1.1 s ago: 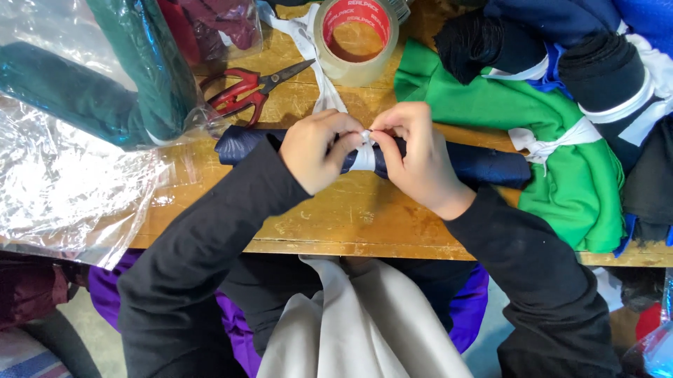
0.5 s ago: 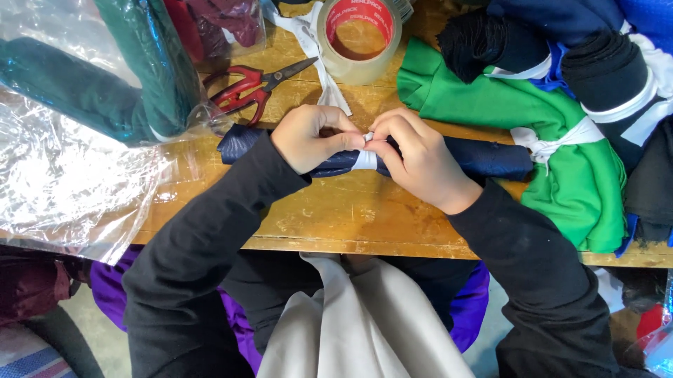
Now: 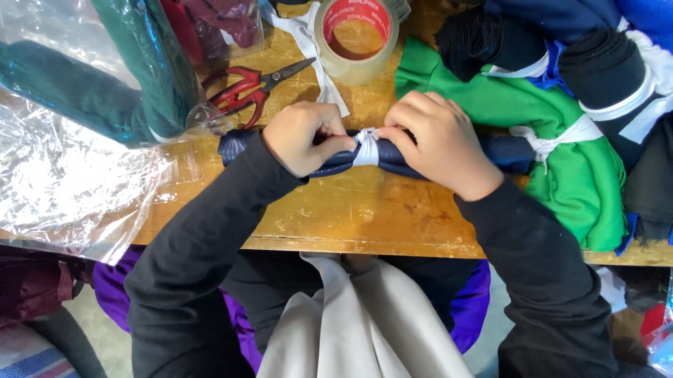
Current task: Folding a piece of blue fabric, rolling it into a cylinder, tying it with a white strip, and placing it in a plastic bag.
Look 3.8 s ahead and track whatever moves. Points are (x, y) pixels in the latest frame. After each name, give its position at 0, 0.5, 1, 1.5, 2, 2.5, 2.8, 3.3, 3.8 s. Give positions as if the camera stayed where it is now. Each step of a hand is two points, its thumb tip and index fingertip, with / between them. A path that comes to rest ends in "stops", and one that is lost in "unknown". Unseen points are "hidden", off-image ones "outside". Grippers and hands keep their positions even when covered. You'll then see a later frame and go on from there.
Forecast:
navy blue fabric roll tied with a white strip: (367, 151) (376, 135) (367, 130) (354, 124) (378, 134) (373, 154) (391, 158) (411, 133) (374, 136)
left hand: (359, 148)/(341, 141) (330, 126)/(355, 100) (337, 121)/(346, 86) (322, 112)/(342, 119) (371, 158)/(359, 108) (314, 152)/(353, 148) (341, 180)/(366, 163) (351, 152)/(326, 96) (155, 50)/outside
right hand: (382, 130)/(392, 134) (383, 143)/(398, 115) (414, 122)/(423, 104) (390, 138)/(413, 95) (421, 128)/(409, 98) (352, 196)/(408, 111) (332, 214)/(417, 109) (374, 165)/(449, 92) (361, 168)/(399, 96)

